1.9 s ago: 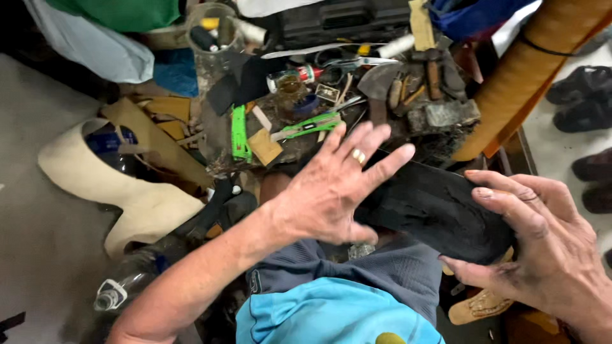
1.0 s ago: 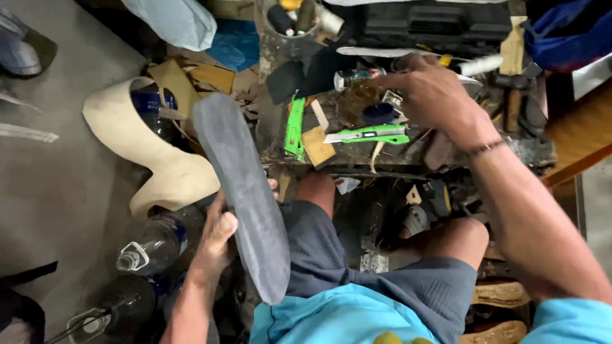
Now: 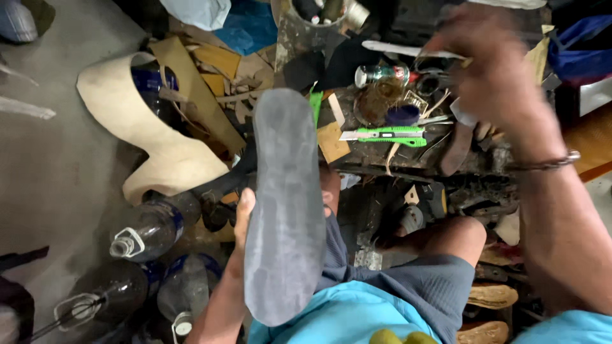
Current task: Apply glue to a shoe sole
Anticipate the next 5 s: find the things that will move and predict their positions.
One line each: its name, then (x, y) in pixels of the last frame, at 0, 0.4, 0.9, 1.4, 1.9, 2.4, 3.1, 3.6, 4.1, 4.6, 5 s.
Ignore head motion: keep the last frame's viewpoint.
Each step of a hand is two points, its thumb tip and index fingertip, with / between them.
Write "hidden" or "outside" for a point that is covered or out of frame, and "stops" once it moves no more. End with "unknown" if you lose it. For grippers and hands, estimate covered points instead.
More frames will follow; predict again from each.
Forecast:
dark gray shoe sole: (286, 203) (301, 204) (327, 215) (324, 213) (331, 214) (322, 197) (308, 199) (307, 192) (315, 187) (319, 191) (332, 197)
left hand: (255, 194)/(316, 182) (256, 186)/(337, 181) (286, 189)/(365, 199) (291, 187)/(366, 196) (301, 185)/(368, 199) (284, 171)/(353, 176) (272, 175)/(331, 175) (273, 168)/(330, 168) (281, 161)/(344, 162) (284, 162)/(350, 171) (304, 166)/(353, 165)
right hand: (463, 69)/(431, 49) (480, 91)/(473, 65) (394, 176)/(365, 116) (413, 158)/(384, 117) (413, 155)/(374, 123) (425, 210)/(395, 188) (413, 97)/(380, 97) (475, 80)/(429, 63) (437, 209)/(423, 159) (390, 233)/(358, 199) (389, 175)/(353, 127)

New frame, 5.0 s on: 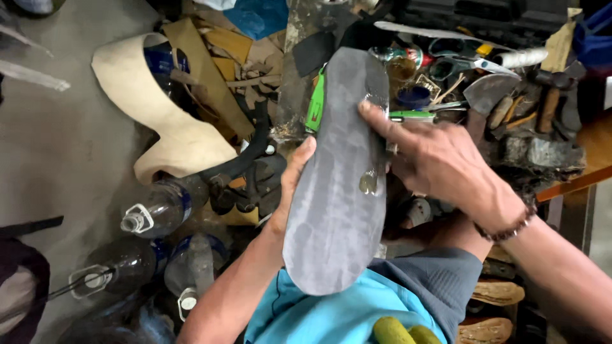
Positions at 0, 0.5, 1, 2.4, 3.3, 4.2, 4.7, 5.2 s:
dark gray shoe sole: (341, 172) (333, 162) (334, 159) (300, 133) (306, 126) (318, 119) (314, 116) (307, 124)
left hand: (314, 139)/(365, 141) (306, 129)/(356, 136) (309, 126)/(358, 133) (268, 120)/(301, 113) (273, 103)/(323, 101) (291, 103)/(326, 104) (285, 102)/(324, 103) (276, 109)/(306, 103)
right hand: (400, 157)/(367, 104) (405, 224)/(372, 210) (398, 226)/(364, 192) (472, 80)/(422, 60) (364, 226)/(349, 186) (330, 252)/(334, 206) (347, 238)/(338, 200) (382, 218)/(383, 175)

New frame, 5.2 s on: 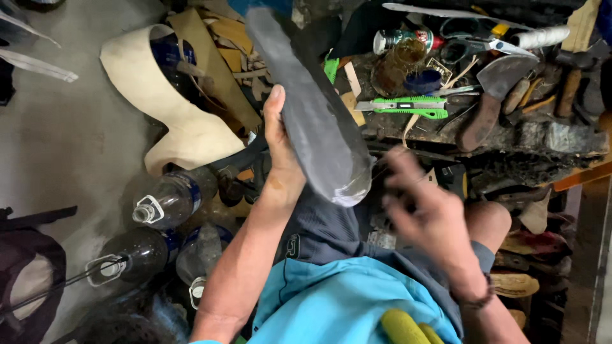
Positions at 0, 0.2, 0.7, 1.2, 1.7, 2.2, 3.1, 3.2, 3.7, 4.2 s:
dark gray shoe sole: (311, 107) (312, 98) (316, 89) (312, 185) (322, 162) (299, 152) (315, 141) (314, 142) (321, 151) (331, 154)
left hand: (279, 91)/(309, 86) (294, 98)/(319, 93) (335, 141)/(316, 71) (270, 174)/(310, 171) (286, 167)/(336, 156) (262, 152)/(313, 163) (271, 130)/(337, 144) (272, 129)/(330, 138) (281, 136)/(338, 135) (290, 137)/(349, 140)
right hand: (389, 204)/(389, 159) (364, 220)/(426, 127) (347, 217)/(384, 114) (396, 199)/(393, 115) (454, 93)/(420, 23) (435, 66)/(414, 65) (462, 74)/(420, 58) (492, 74)/(477, 26) (411, 139)/(396, 79) (430, 116)/(402, 62)

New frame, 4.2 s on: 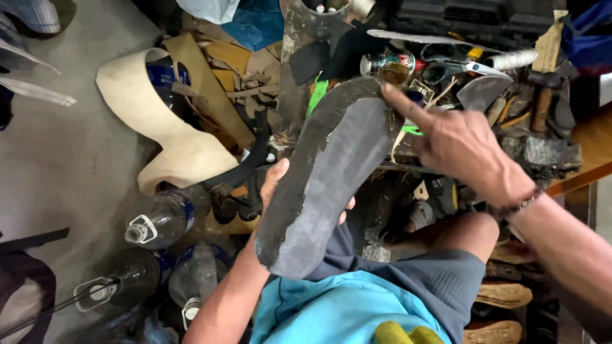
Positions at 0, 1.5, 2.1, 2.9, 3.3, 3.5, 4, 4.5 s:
dark gray shoe sole: (327, 174) (345, 165) (299, 171) (315, 152) (325, 143) (330, 142) (341, 146) (334, 131)
left hand: (288, 159)/(344, 161) (308, 151)/(362, 162) (249, 170)/(313, 166) (275, 149)/(330, 145) (285, 138)/(341, 134) (293, 139)/(337, 132) (306, 142)/(341, 134) (300, 134)/(348, 126)
right hand: (418, 136)/(390, 88) (386, 235)/(342, 196) (419, 85)/(387, 82) (442, 71)/(408, 51) (377, 224)/(347, 175) (374, 199)/(352, 147) (389, 175)/(361, 129) (371, 236)/(353, 212)

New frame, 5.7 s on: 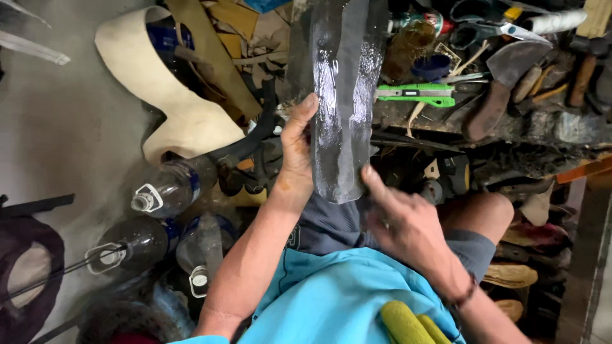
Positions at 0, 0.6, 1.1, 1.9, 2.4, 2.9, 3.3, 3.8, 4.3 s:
dark gray shoe sole: (346, 91) (351, 85) (342, 84) (327, 104) (334, 110) (343, 116) (351, 125) (352, 133) (355, 130)
left hand: (323, 83)/(337, 92) (327, 87)/(345, 102) (309, 96)/(359, 102) (301, 106)/(349, 86) (304, 109)/(351, 99) (308, 113)/(359, 100) (312, 117)/(371, 115) (318, 128)/(371, 112) (322, 121)/(350, 122)
right hand: (372, 216)/(366, 171) (358, 207)/(335, 168) (386, 186)/(344, 153) (464, 46)/(403, 37) (467, 43)/(425, 22) outside (423, 103)/(391, 24) (458, 84)/(409, 18) (439, 158)/(368, 119)

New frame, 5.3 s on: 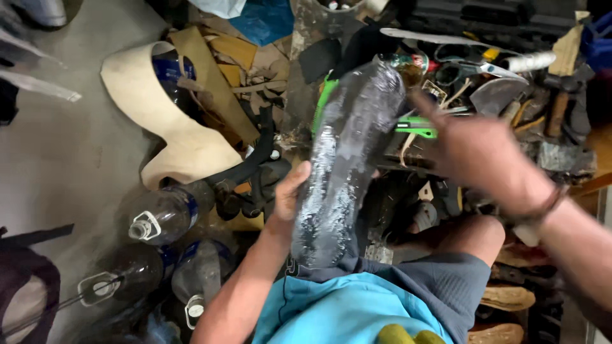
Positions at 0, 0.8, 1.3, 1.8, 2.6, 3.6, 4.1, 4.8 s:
dark gray shoe sole: (343, 162) (320, 147) (335, 144) (345, 148) (356, 154) (355, 155) (367, 167) (360, 135)
left hand: (309, 163)/(355, 149) (283, 149)/(337, 142) (298, 141)/(343, 125) (313, 149)/(333, 153) (330, 152)/(346, 154) (315, 162)/(371, 157) (338, 178)/(379, 158) (329, 147)/(340, 146)
right hand: (426, 136)/(418, 93) (450, 65)/(404, 62) (455, 133)/(450, 79) (390, 192)/(357, 143) (404, 166)/(372, 108) (421, 158)/(416, 100) (456, 133)/(393, 62) (381, 264)/(334, 246)

